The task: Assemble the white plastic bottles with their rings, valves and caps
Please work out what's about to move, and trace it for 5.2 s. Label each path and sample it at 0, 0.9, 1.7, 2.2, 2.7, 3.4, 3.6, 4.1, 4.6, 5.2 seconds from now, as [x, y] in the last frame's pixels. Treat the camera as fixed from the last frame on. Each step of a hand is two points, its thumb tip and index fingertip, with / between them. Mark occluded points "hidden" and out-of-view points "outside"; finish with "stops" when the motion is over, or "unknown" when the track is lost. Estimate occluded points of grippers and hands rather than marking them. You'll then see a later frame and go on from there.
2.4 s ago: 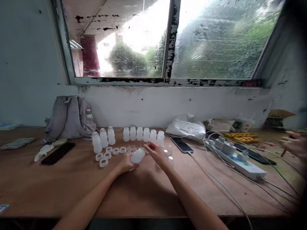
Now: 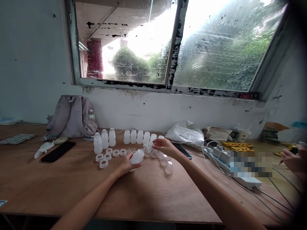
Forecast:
white plastic bottle: [137, 158] [137, 158] [139, 159] [136, 157] [135, 159] [136, 161] [136, 161] [121, 135] stops
white screw ring with valve: [141, 153] [143, 152] [144, 155] [140, 151] [135, 151] [136, 153] [135, 152] [121, 129] stops
clear dome cap: [149, 146] [146, 150] [147, 152] [142, 147] [135, 148] [136, 148] [135, 147] [121, 125] [120, 128] [120, 129]
left hand: [141, 165]/[137, 159] [141, 165]/[140, 159] [143, 166]/[141, 159] [139, 163]/[138, 154] [138, 165]/[135, 155] [138, 148]/[138, 145] [135, 148]/[135, 143] [123, 127]/[122, 123] [121, 129]/[120, 126] [126, 156]/[126, 154]
right hand: [152, 146]/[152, 144] [147, 153]/[147, 150] [147, 155]/[147, 152] [140, 151]/[139, 149] [135, 145]/[133, 147] [138, 148]/[132, 146] [139, 149]/[134, 145] [141, 151]/[139, 151] [142, 152]/[139, 152] [142, 156]/[141, 155]

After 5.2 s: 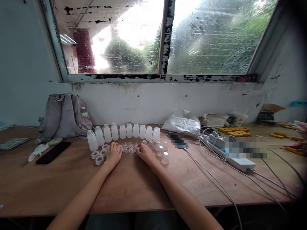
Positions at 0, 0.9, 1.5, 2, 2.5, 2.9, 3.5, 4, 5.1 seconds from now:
white plastic bottle: [122, 132] [122, 132] [122, 132] [122, 132] [122, 132] [122, 132] [122, 132] [123, 131] [130, 147]
white screw ring: [119, 148] [131, 157] [130, 154] [130, 150] [130, 150] [130, 150] [126, 150] hidden [135, 142]
clear silicone valve: hidden [136, 148] [132, 150] [131, 148] [131, 148] [131, 148] [129, 150] hidden [138, 141]
left hand: [123, 150]/[122, 149] [133, 162]/[133, 153] [129, 150]/[130, 151] [128, 148]/[130, 148] [128, 150]/[130, 150] [131, 151]/[131, 150] [125, 148]/[127, 145] [122, 131]/[124, 127] [135, 151]/[130, 142]
right hand: [138, 150]/[138, 148] [141, 151]/[136, 149] [136, 154]/[132, 149] [133, 150]/[133, 149] [133, 151]/[133, 149] [134, 151]/[133, 149] [131, 148]/[130, 148] [135, 146]/[135, 147] [141, 140]/[140, 140]

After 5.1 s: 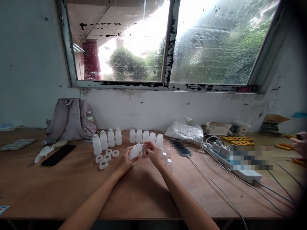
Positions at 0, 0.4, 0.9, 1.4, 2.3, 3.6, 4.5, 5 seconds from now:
white plastic bottle: [134, 153] [132, 153] [132, 153] [132, 154] [133, 162] [132, 157] [136, 155] [136, 155]
clear dome cap: hidden hidden hidden hidden hidden [153, 143] [143, 145] [143, 147]
right hand: [145, 146]/[144, 146] [144, 148]/[142, 147] [143, 148]/[143, 150] [142, 146]/[147, 155] [140, 150]/[138, 149] [151, 141]/[151, 138] [144, 144]/[142, 142] [143, 146]/[144, 147]

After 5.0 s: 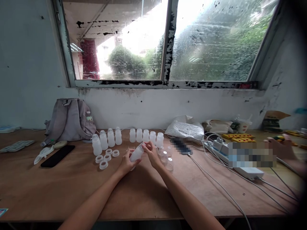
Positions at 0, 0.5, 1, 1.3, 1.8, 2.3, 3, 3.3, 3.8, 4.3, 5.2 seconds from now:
white plastic bottle: [136, 155] [136, 155] [132, 158] [132, 158] [127, 134] [126, 136] stops
white screw ring: [141, 149] [140, 149] [135, 149] [132, 149] [128, 127] [127, 128] [126, 130] stops
white screw ring: [116, 153] [116, 153] [116, 153] [116, 153] [116, 153] [116, 153] [116, 153] [116, 153] [115, 151] [127, 156] [130, 160]
clear dome cap: [143, 146] [141, 147] [136, 146] [133, 146] [128, 124] [125, 128] stops
left hand: [140, 159]/[135, 152] [140, 159]/[135, 151] [128, 146]/[130, 142] [134, 148]/[135, 143] [129, 124]/[128, 123] [126, 128]/[126, 128] [125, 127]/[126, 127] [122, 129]/[123, 127] [119, 152]/[119, 152] [127, 153]/[127, 154] [134, 162]/[134, 158]
right hand: [143, 145]/[144, 146] [142, 147]/[141, 145] [137, 153]/[139, 143] [135, 153]/[137, 146] [139, 151]/[140, 144] [140, 151]/[140, 145] [142, 153]/[139, 153] [141, 154]/[138, 154] [137, 157]/[136, 155] [134, 162]/[130, 160] [139, 157]/[135, 155]

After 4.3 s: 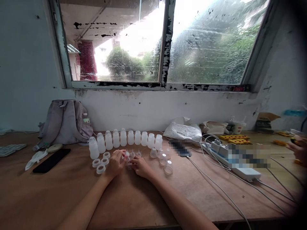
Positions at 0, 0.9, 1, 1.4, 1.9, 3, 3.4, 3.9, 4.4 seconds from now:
white plastic bottle: [131, 137] [131, 137] [131, 137] [131, 137] [131, 137] [131, 138] [137, 156] [137, 161] [137, 161]
white screw ring: [126, 159] [129, 164] [130, 165] [132, 161] [133, 156] [141, 154] [147, 147] [140, 149] [137, 152]
clear silicone valve: [131, 162] [134, 160] [134, 161] [133, 158] [134, 154] [141, 153] [148, 145] [141, 146] [138, 148]
left hand: [126, 157]/[125, 158] [133, 166]/[133, 161] [131, 162]/[132, 162] [129, 156]/[131, 157] [134, 160]/[134, 158] [135, 135]/[135, 134] [136, 147]/[138, 144] [141, 160]/[134, 148] [141, 163]/[137, 154]
right hand: [133, 165]/[129, 164] [138, 160]/[133, 158] [138, 162]/[133, 158] [135, 160]/[133, 159] [138, 159]/[136, 155] [142, 154]/[139, 152] [150, 144]/[146, 143] [142, 148]/[146, 137] [138, 149]/[135, 147]

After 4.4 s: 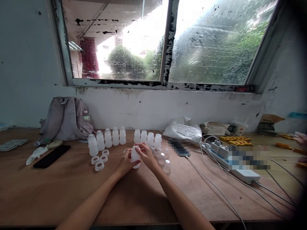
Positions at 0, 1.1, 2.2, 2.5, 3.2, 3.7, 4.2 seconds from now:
white plastic bottle: [136, 159] [133, 161] [134, 156] [134, 155] [130, 152] [136, 160] [136, 160]
white screw ring: [136, 150] [139, 150] [137, 150] [137, 149] [133, 145] [141, 154] [141, 152]
clear silicone valve: [137, 146] [141, 147] [139, 147] [139, 146] [135, 142] [144, 150] [143, 148]
clear dome cap: hidden hidden hidden hidden [148, 154] [148, 146] [143, 148]
left hand: [140, 161]/[135, 153] [137, 160]/[138, 152] [139, 159]/[137, 151] [140, 158]/[137, 150] [135, 155]/[131, 147] [141, 164]/[139, 155] [141, 163]/[140, 156]
right hand: [137, 148]/[134, 146] [141, 144]/[138, 146] [139, 148]/[137, 145] [139, 148]/[137, 146] [146, 149]/[147, 148] [151, 140]/[148, 140] [145, 144]/[142, 145]

